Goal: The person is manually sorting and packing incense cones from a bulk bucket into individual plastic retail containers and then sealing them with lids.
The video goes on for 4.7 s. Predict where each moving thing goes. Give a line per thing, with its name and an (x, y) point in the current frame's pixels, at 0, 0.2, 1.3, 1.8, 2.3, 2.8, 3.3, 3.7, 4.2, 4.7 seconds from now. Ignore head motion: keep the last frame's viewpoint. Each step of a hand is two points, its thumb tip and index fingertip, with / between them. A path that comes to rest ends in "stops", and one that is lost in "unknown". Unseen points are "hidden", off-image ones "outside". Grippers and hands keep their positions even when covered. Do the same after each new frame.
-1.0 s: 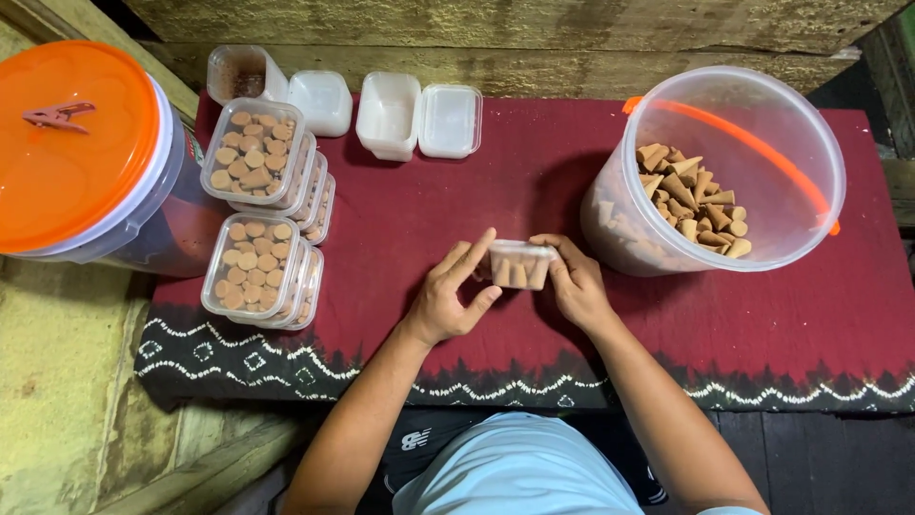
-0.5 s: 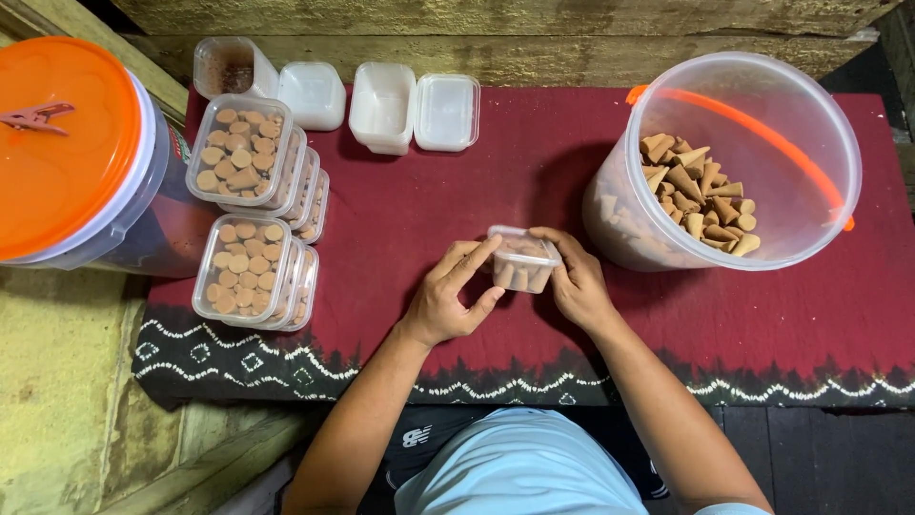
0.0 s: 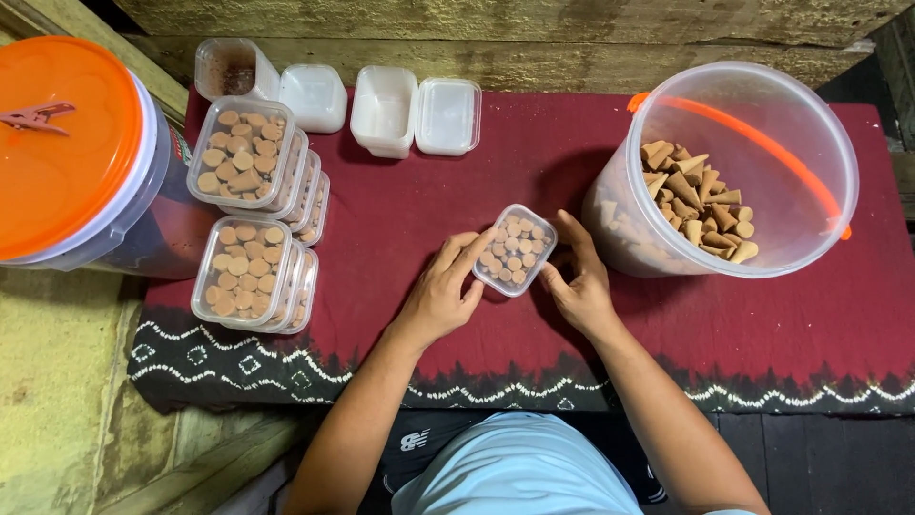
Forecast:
clear lidded plastic container of incense cones: (515, 250) (516, 251) (507, 247) (404, 266) (216, 272) (221, 269) (226, 268) (218, 268) stops
left hand: (477, 284)/(494, 232) (478, 282)/(497, 234) (495, 299)/(484, 220) (410, 328)/(345, 275) (246, 324)/(152, 311) (276, 321)/(151, 307) (279, 316)/(153, 319) (251, 405)/(221, 422) (431, 294)/(440, 297) (443, 163)/(474, 184)
right hand: (542, 260)/(568, 209) (539, 262)/(563, 211) (522, 269)/(554, 203) (436, 286)/(437, 214) (264, 263)/(227, 243) (320, 263)/(294, 242) (310, 287)/(288, 260) (394, 276)/(375, 259) (524, 249)/(529, 274) (546, 223)/(514, 239)

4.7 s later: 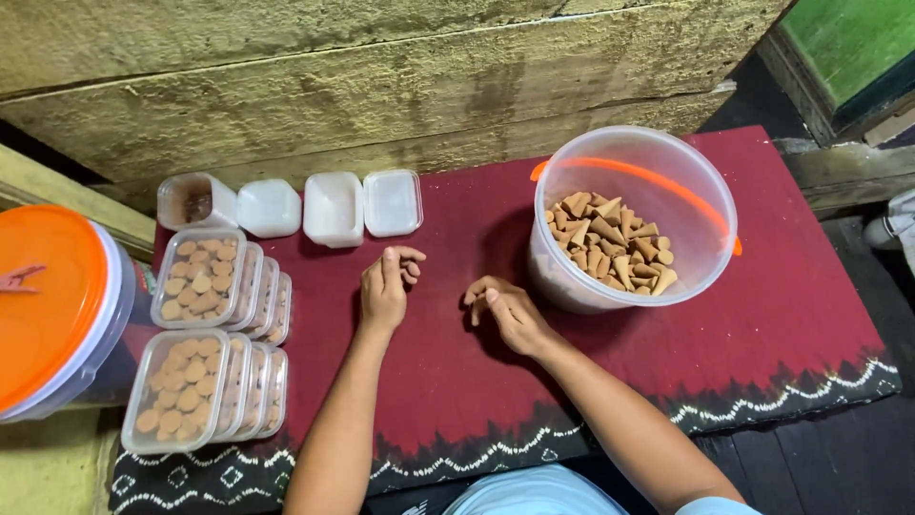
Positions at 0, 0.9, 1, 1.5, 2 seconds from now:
left hand: (387, 248)/(421, 259) (426, 266)/(435, 269) (426, 265)/(435, 268) (428, 263)/(435, 269) (402, 258)/(409, 256)
right hand: (488, 284)/(465, 303) (478, 299)/(491, 321) stops

